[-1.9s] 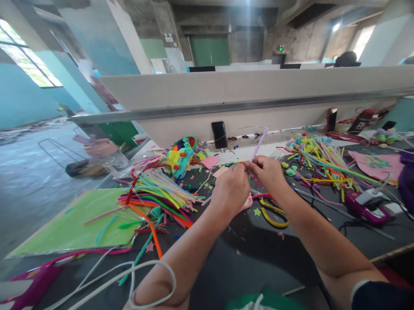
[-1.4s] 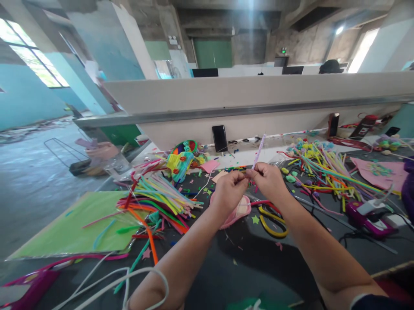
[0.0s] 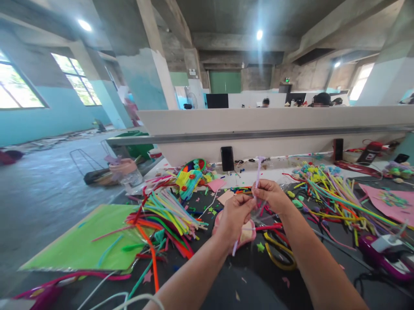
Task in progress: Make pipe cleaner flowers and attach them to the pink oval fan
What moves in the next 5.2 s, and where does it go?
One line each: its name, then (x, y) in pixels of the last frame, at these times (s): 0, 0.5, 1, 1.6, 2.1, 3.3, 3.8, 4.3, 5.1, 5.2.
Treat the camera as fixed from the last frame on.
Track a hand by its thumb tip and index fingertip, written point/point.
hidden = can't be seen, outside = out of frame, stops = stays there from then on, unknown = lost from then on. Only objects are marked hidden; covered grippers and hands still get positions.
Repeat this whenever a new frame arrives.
lilac pipe cleaner with thin wire strands: (256, 188) (261, 193) (254, 184) (258, 189) (259, 191) (259, 186) (261, 189) (259, 182) (266, 203) (268, 205)
left hand: (257, 199)/(254, 206) (261, 206)/(259, 212) (253, 200)/(253, 204) (259, 201)/(257, 210) (259, 203)/(258, 209) (255, 202)/(257, 204) (256, 202)/(255, 210) (253, 201)/(251, 206) (266, 214)/(263, 220) (270, 217)/(268, 224)
right hand: (254, 192)/(255, 194) (259, 196)/(259, 199) (249, 191)/(254, 195) (257, 192)/(256, 197) (259, 193)/(257, 199) (254, 193)/(260, 198) (254, 195)/(259, 200) (256, 188)/(257, 192) (264, 197)/(265, 201) (268, 199)/(268, 204)

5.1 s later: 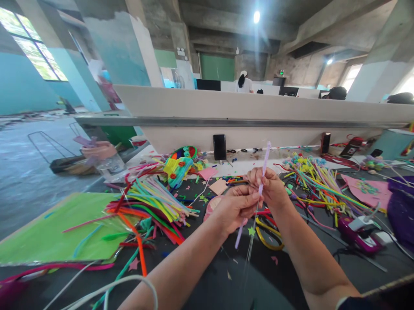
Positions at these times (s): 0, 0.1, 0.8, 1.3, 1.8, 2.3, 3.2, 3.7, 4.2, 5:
lilac pipe cleaner with thin wire strands: (261, 186) (264, 188) (253, 177) (260, 184) (237, 168) (254, 169) (253, 170) (255, 177) (249, 176) (250, 171)
left hand: (262, 196)/(258, 202) (266, 198)/(263, 206) (257, 191)/(252, 196) (262, 198)/(261, 203) (234, 179)/(233, 183) (245, 186)/(245, 191) (245, 185)/(245, 191) (256, 191)/(251, 196) (252, 185)/(248, 191) (249, 184)/(246, 192)
right hand: (261, 180)/(260, 185) (265, 181)/(263, 188) (252, 174)/(255, 180) (259, 181)/(258, 188) (284, 157)/(279, 160) (247, 178)/(251, 185) (244, 176)/(252, 182) (253, 180)/(253, 183) (250, 175)/(249, 180) (246, 179)/(250, 182)

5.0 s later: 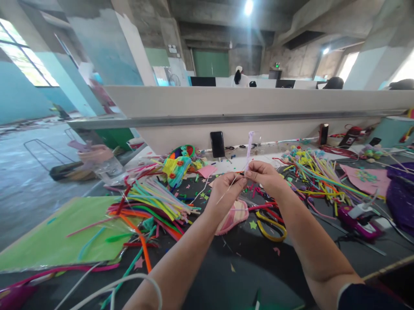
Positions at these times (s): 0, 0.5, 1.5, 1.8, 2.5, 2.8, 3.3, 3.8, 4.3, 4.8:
lilac pipe cleaner with thin wire strands: (247, 165) (251, 170) (253, 170) (255, 172) (252, 165) (254, 167) (259, 172) (254, 165) (253, 168) (258, 170)
left hand: (247, 179)/(245, 186) (251, 183)/(248, 190) (254, 183)/(250, 191) (257, 185)/(256, 191) (241, 182)/(244, 184) (249, 182)/(246, 190) (253, 189)/(250, 196) (244, 181)/(245, 184) (249, 185)/(249, 189) (254, 185)/(253, 191)
right hand: (244, 174)/(248, 176) (249, 176)/(252, 179) (251, 172)/(253, 176) (254, 171)/(251, 177) (242, 174)/(249, 182) (248, 177)/(252, 182) (254, 182)/(256, 186) (246, 173)/(250, 178) (247, 173)/(252, 178) (254, 176)/(255, 179)

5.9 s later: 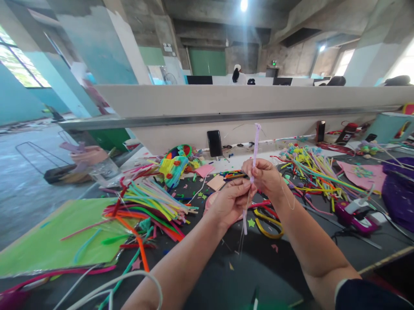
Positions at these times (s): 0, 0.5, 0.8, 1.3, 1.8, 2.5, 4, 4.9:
lilac pipe cleaner with thin wire strands: (254, 167) (231, 162) (231, 163) (244, 162) (246, 165) (250, 167) (243, 162) (249, 170)
left hand: (252, 186)/(252, 191) (232, 171)/(232, 180) (229, 172)/(230, 180) (241, 177)/(241, 184) (244, 178)/(243, 185) (247, 179)/(246, 185) (241, 178)/(239, 179) (250, 184)/(245, 186)
right hand: (253, 170)/(252, 176) (242, 164)/(238, 166) (237, 167)/(236, 167) (242, 166)/(245, 171) (240, 174)/(248, 178) (244, 171)/(250, 175) (237, 170)/(241, 173) (250, 173)/(246, 177)

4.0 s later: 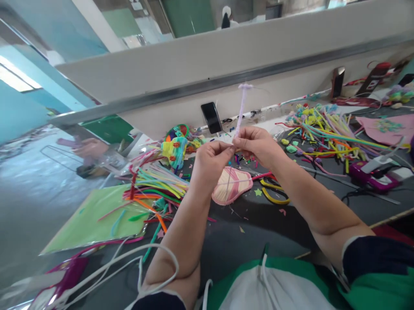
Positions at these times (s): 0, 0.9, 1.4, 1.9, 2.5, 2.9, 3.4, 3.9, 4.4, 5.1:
lilac pipe cleaner with thin wire strands: (237, 131) (245, 139) (240, 132) (245, 139) (230, 134) (233, 129) (239, 137) (237, 132) (242, 132) (237, 131)
left hand: (237, 149)/(235, 151) (247, 155)/(243, 158) (244, 150)/(241, 156) (249, 161)/(248, 163) (233, 149)/(234, 157) (239, 149)/(238, 158) (243, 152)/(243, 154) (238, 150)/(236, 156) (241, 150)/(239, 159) (240, 147)/(236, 156)
right hand: (231, 140)/(236, 144) (245, 142)/(242, 147) (237, 142)/(243, 144) (246, 147)/(246, 152) (233, 136)/(235, 138) (232, 138)/(236, 142) (240, 140)/(240, 142) (232, 139)/(237, 141) (240, 137)/(243, 141) (235, 137)/(237, 139)

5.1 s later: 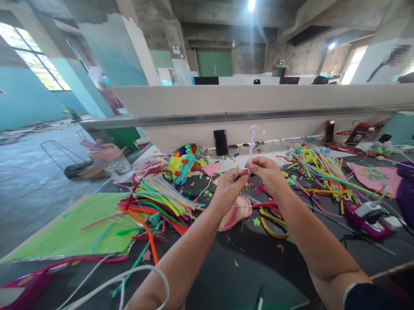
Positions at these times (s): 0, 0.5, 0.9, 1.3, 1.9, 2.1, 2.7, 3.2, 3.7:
lilac pipe cleaner with thin wire strands: (250, 160) (255, 163) (257, 162) (255, 157) (253, 164) (244, 161) (254, 167) (251, 160) (258, 166)
left hand: (250, 174)/(245, 181) (253, 179)/(251, 185) (261, 183)/(257, 189) (252, 177)/(250, 184) (260, 179)/(256, 184) (251, 173)/(247, 182) (255, 179)/(252, 184) (251, 174)/(248, 181) (257, 183)/(257, 187)
right hand: (248, 165)/(249, 167) (253, 166)/(253, 169) (259, 170)/(258, 179) (253, 164)/(255, 169) (256, 169)/(255, 178) (247, 163)/(245, 166) (254, 166)/(252, 167) (244, 167)/(248, 170) (258, 168)/(253, 173)

